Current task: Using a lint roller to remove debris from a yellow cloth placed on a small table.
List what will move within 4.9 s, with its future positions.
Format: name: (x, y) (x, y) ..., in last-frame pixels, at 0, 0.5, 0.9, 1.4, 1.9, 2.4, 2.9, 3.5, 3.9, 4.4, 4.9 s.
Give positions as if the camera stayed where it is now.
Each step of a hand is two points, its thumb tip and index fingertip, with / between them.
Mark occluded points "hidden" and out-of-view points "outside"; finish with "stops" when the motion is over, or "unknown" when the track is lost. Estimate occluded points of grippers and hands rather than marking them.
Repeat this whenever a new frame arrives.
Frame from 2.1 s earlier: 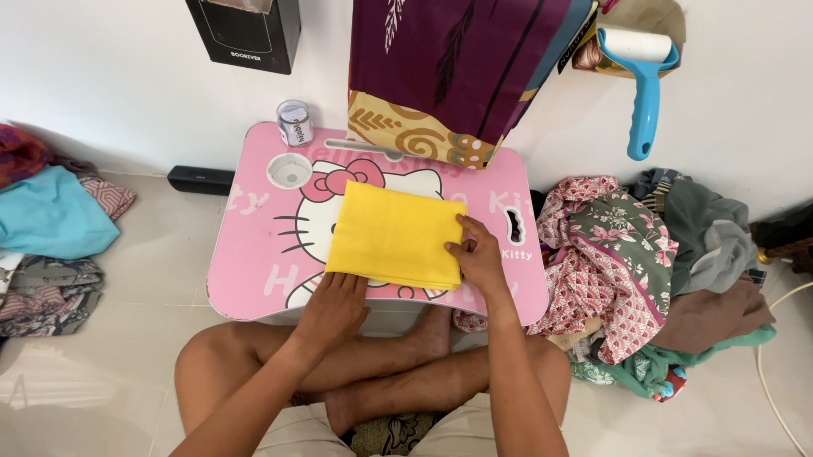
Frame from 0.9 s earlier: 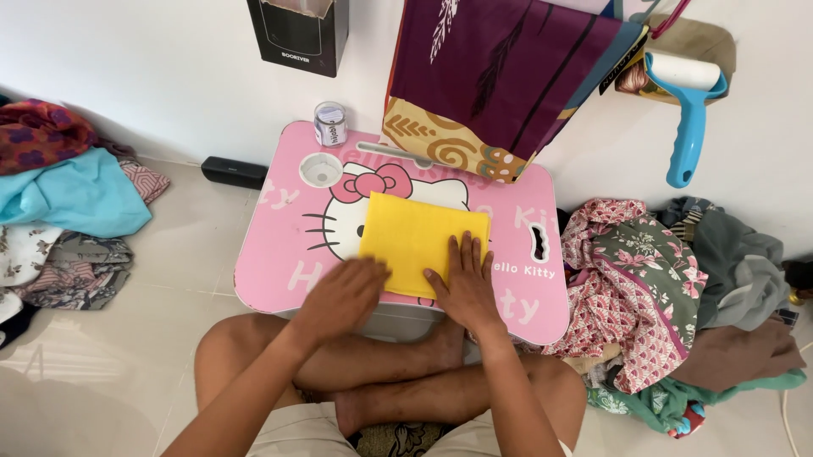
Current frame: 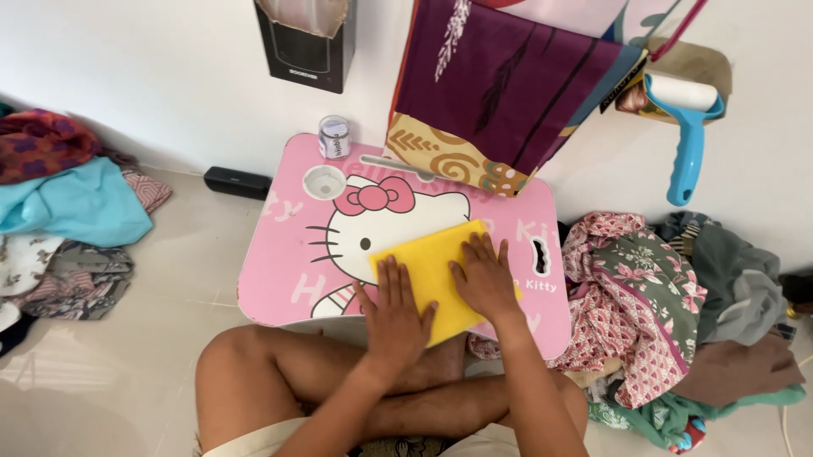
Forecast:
folded yellow cloth: (437, 282) (452, 267) (444, 267) (451, 259) (458, 255) (458, 255) (454, 256) (442, 252) (437, 253) (440, 252) (429, 251)
blue-handled lint roller: (689, 122) (689, 122) (689, 122) (689, 122) (689, 122) (689, 122) (689, 122) (689, 122) (689, 122) (742, 125) (456, 310)
left hand: (435, 304)/(403, 267) (475, 364)/(449, 317) (456, 331)/(440, 307) (389, 241)/(381, 236) (387, 263)/(397, 256) (386, 259)/(389, 253) (393, 264)/(401, 240) (410, 288)/(395, 247) (398, 281)/(385, 257) (453, 361)/(467, 329) (442, 364)/(451, 337)
right hand: (450, 263)/(463, 244) (423, 263)/(415, 233) (455, 275)/(458, 253) (456, 318)/(465, 297) (494, 320)/(501, 308) (496, 321)/(495, 312) (480, 328)/(485, 300) (485, 328)/(494, 296) (687, 244)/(705, 231) (724, 164)/(759, 134) (473, 335)/(466, 306)

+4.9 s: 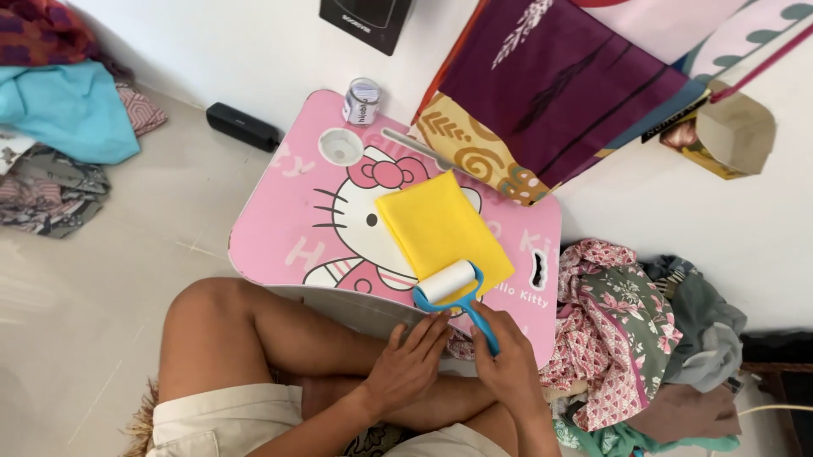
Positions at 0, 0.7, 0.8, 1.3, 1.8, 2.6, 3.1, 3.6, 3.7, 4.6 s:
folded yellow cloth: (443, 239) (439, 243) (440, 242) (440, 242) (438, 241) (427, 247) (430, 241) (434, 244) (430, 245) (420, 239)
blue-handled lint roller: (462, 303) (438, 250) (459, 291) (419, 236) (456, 302) (441, 229) (451, 274) (466, 219) (479, 261) (487, 227)
left hand: (434, 354)/(449, 329) (425, 357)/(441, 327) (425, 359)/(439, 335) (424, 356)/(439, 328) (420, 353)/(434, 327) (403, 335)/(396, 332) (446, 347)/(460, 317) (439, 343)/(461, 310) (445, 347)/(468, 311) (427, 348)/(438, 304)
right hand: (475, 331)/(473, 301) (452, 270)/(448, 247) (473, 314)/(471, 287) (432, 255)/(428, 232) (470, 325)/(469, 295) (447, 249)/(449, 231) (456, 295)/(459, 274) (469, 237)/(473, 220) (479, 283)/(485, 262) (498, 245)/(499, 222)

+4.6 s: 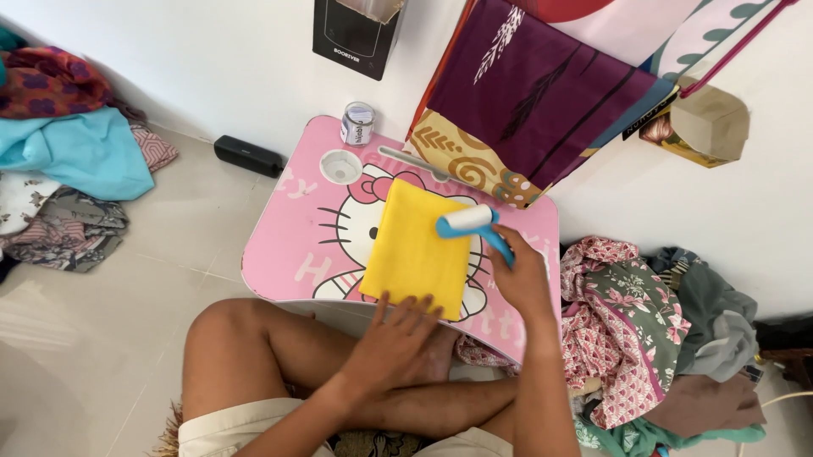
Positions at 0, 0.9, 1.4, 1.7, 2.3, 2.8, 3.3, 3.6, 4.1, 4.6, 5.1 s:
folded yellow cloth: (418, 249) (410, 249) (407, 251) (428, 259) (426, 258) (423, 260) (425, 264) (423, 268) (423, 266) (432, 271) (425, 260)
blue-handled lint roller: (481, 232) (472, 291) (393, 260) (474, 273) (432, 305) (413, 261) (397, 209) (452, 249) (454, 233) (544, 248) (740, 144)
left hand: (433, 353)/(439, 309) (383, 318)/(365, 289) (360, 309)/(337, 270) (412, 358)/(409, 327) (414, 371)/(405, 341) (411, 319)/(416, 326) (410, 319)/(413, 329) (404, 325)/(407, 333) (389, 321)/(395, 326) (379, 287)/(367, 271) (384, 268)/(379, 243)
right hand: (492, 248)/(492, 226) (491, 310)/(482, 292) (409, 275)/(399, 254) (483, 296)/(488, 272) (437, 328)/(439, 303) (422, 281)/(421, 259) (401, 225)/(401, 208) (455, 268)/(461, 248) (456, 252)/(460, 234) (546, 275)/(558, 252) (728, 167)/(751, 153)

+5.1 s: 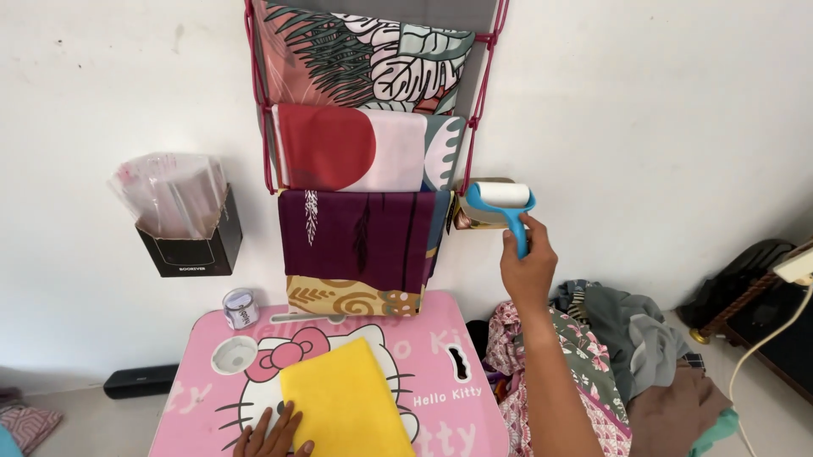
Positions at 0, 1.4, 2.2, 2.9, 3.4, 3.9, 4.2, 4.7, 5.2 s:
folded yellow cloth: (346, 406) (346, 440) (363, 413) (354, 401) (368, 396) (348, 411) stops
blue-handled lint roller: (509, 215) (502, 232) stops
left hand: (308, 435)/(297, 410) outside (312, 413)/(305, 445) (364, 419)/(337, 390) (334, 386)/(312, 376) outside/(340, 445) (296, 445)/(289, 431) (298, 421)/(291, 425) (291, 433)/(288, 417)
right hand: (509, 233)/(518, 218) outside/(389, 448) (422, 405)/(416, 401) (380, 381)/(372, 366) (403, 417)/(408, 402) outside/(400, 429) outside/(401, 434) stops

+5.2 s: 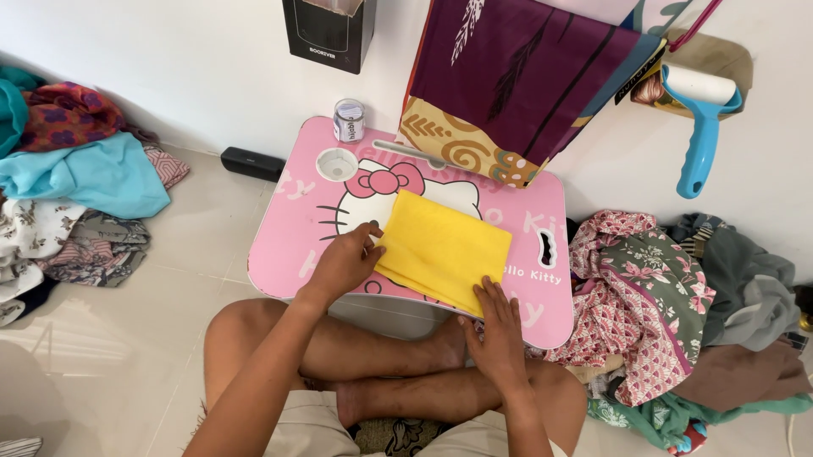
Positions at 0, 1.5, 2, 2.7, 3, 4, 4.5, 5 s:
folded yellow cloth: (443, 251) (441, 249) (438, 249) (434, 253) (435, 237) (427, 237) (413, 235) (412, 238)
blue-handled lint roller: (704, 116) (704, 116) (704, 116) (704, 116) (704, 116) (749, 154) (417, 264) (388, 207)
left hand: (379, 250)/(378, 236) (357, 258)/(372, 251) (411, 299)/(405, 256) (437, 304)/(424, 256) (425, 277)/(421, 238) (422, 320)/(414, 290) (401, 314)/(410, 303) (397, 315)/(408, 303)
right hand: (464, 317)/(476, 286) (452, 327)/(463, 286) (449, 328)/(453, 288) (466, 338)/(471, 309) (503, 330)/(514, 303) (722, 197)/(770, 173) (427, 290)/(427, 261) (399, 224)/(397, 202)

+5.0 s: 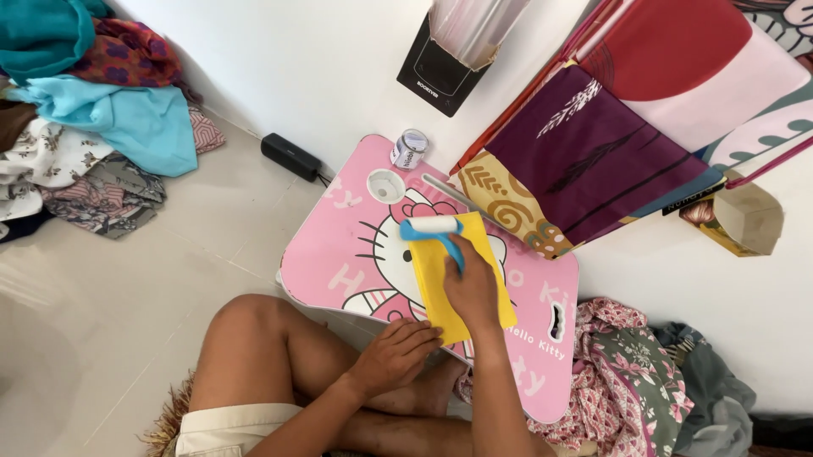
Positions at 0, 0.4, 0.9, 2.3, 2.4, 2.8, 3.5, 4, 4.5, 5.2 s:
blue-handled lint roller: (441, 239) (462, 322) (439, 249) (516, 343) (530, 341) (494, 243) (529, 341) (459, 312) (450, 280) (467, 334)
left hand: (426, 347)/(441, 339) (429, 348)/(443, 340) (424, 352)/(440, 343) (442, 299)/(432, 264) (441, 299)/(432, 265) (442, 301)/(433, 266) (438, 283)/(431, 258) (406, 256)/(413, 241) (399, 253)/(410, 241) (426, 266)/(425, 250)
right hand: (451, 258)/(451, 237) (470, 348)/(472, 322) (447, 270)/(448, 248) (526, 371)/(525, 341) (539, 368)/(539, 339) (496, 267)/(498, 245) (539, 370)/(541, 342) (464, 342)/(468, 313) (454, 303)/(458, 279) (476, 367)/(475, 335)

